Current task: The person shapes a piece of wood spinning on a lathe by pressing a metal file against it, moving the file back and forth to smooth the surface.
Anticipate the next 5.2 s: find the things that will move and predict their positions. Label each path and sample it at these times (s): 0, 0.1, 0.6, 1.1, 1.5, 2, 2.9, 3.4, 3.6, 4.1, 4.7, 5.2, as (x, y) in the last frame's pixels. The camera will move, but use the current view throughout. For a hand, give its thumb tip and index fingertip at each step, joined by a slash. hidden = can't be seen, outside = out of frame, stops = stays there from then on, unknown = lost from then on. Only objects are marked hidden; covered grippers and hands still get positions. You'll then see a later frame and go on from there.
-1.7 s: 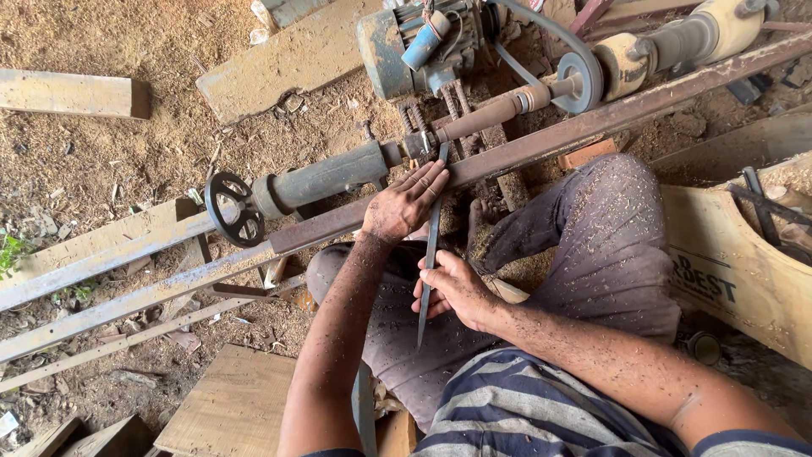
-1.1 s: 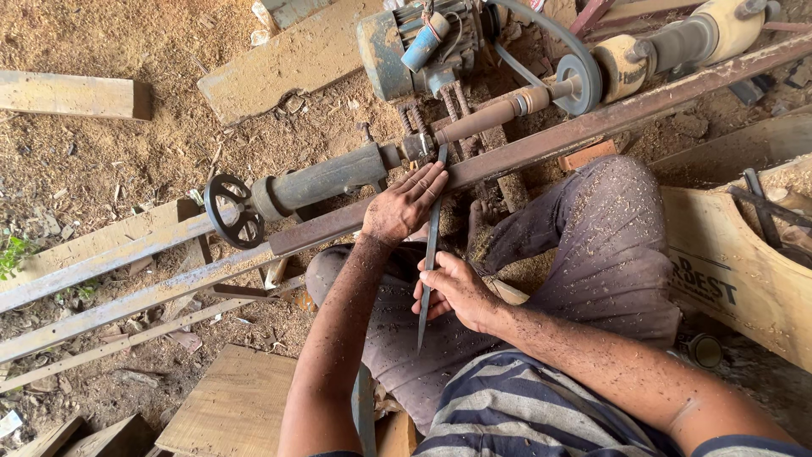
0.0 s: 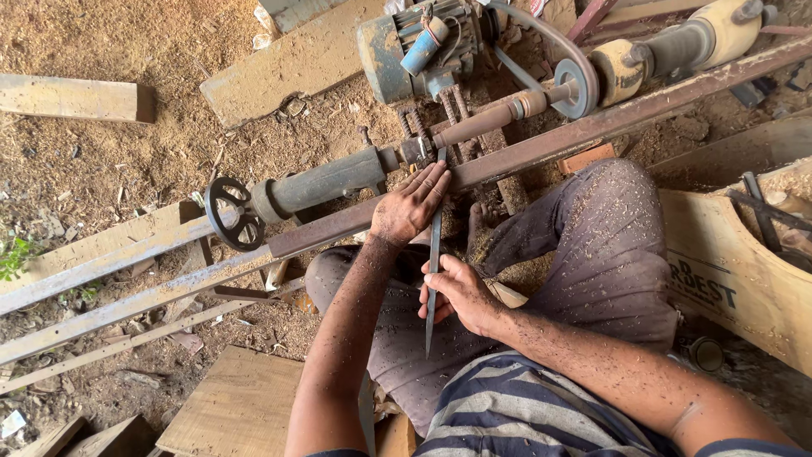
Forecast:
long flat metal file: (434, 250) (434, 250) (436, 250) (436, 248) (436, 249) (434, 248) (463, 246) (519, 218) (531, 199) (529, 192) stops
left hand: (439, 198)/(445, 168) (439, 197)/(446, 168) (438, 199)/(445, 169) (437, 198)/(445, 169) (437, 197)/(446, 168) (436, 197)/(445, 169) (448, 199)/(452, 169) (479, 192)/(469, 159) (484, 183)/(472, 154) (486, 176)/(470, 148) stops
right hand: (430, 276)/(424, 273) (431, 276)/(424, 273) (432, 275)/(426, 273) (433, 275)/(426, 273) (433, 276)/(426, 274) (430, 275)/(423, 273) (465, 281)/(465, 253) (542, 236)/(527, 227) (549, 220)/(541, 191) (545, 209)/(535, 187) stops

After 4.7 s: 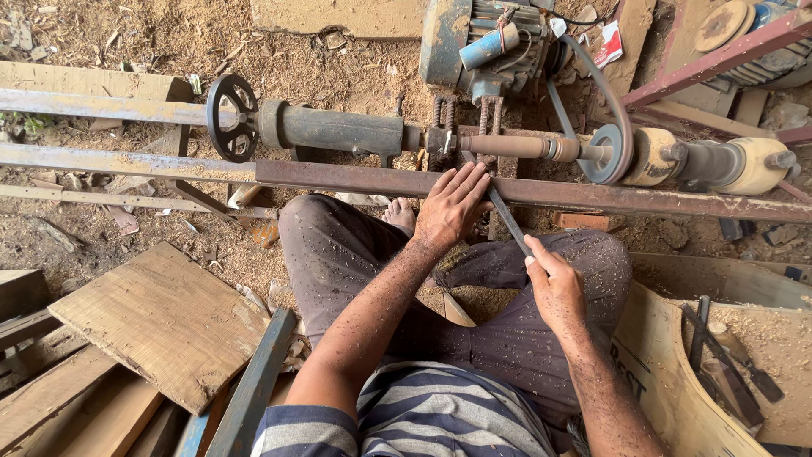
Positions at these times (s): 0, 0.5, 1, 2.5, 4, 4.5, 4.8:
long flat metal file: (518, 237) (519, 239) (517, 243) (435, 284) (434, 267) stops
left hand: (489, 206)/(486, 173) (489, 205)/(485, 175) (488, 207)/(483, 176) (437, 230)/(456, 201) (437, 218)/(454, 188) (437, 217)/(454, 187) unknown
right hand: (528, 260)/(529, 236) (527, 262)/(528, 238) (525, 264)/(527, 240) (435, 293)/(429, 277) (433, 266)/(445, 241) stops

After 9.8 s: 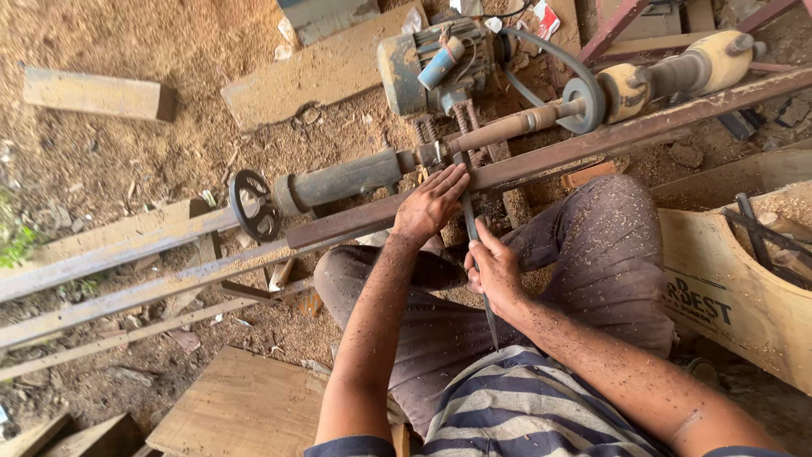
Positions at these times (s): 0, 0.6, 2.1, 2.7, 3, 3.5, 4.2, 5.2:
long flat metal file: (476, 250) (527, 251) (544, 243) (539, 239) (533, 231) (480, 224) (464, 231) (472, 229)
left hand: (460, 206)/(466, 171) (453, 183)/(449, 168) (452, 158)/(443, 141) (454, 157)/(440, 137) (456, 152)/(438, 134) (438, 187)/(447, 165) (436, 194)/(446, 169) (446, 199)/(455, 173)
right hand: (474, 247)/(478, 219) (526, 245)/(510, 233) (546, 241)/(528, 231) (542, 239)/(524, 230) (533, 232)/(515, 224) (477, 214)/(463, 218) (462, 222)/(451, 228) (465, 227)/(461, 218)

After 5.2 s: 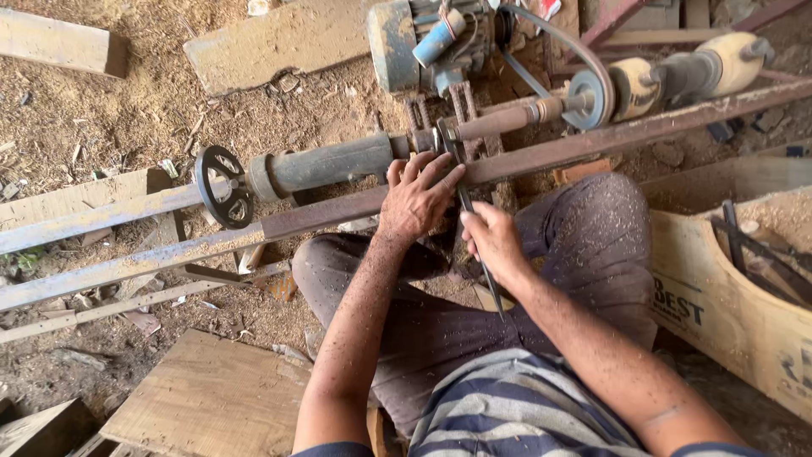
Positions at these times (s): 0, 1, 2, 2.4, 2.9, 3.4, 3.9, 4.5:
long flat metal file: (472, 221) (497, 227) (552, 248) (561, 248) (575, 239) (581, 226) (581, 212) (579, 212)
left hand: (448, 188)/(459, 161) (440, 172)/(441, 141) (457, 149)/(445, 123) (490, 175)/(496, 155) (540, 196)/(546, 158) (543, 184)/(544, 147) (543, 179)/(542, 144) (540, 179)/(538, 144)
right hand: (466, 219)/(461, 209) (495, 222)/(488, 215) (547, 251)/(536, 237) (562, 242)/(544, 234) (576, 246)/(571, 218) (580, 241)/(576, 212) (585, 234)/(579, 206) (584, 232)/(578, 205)

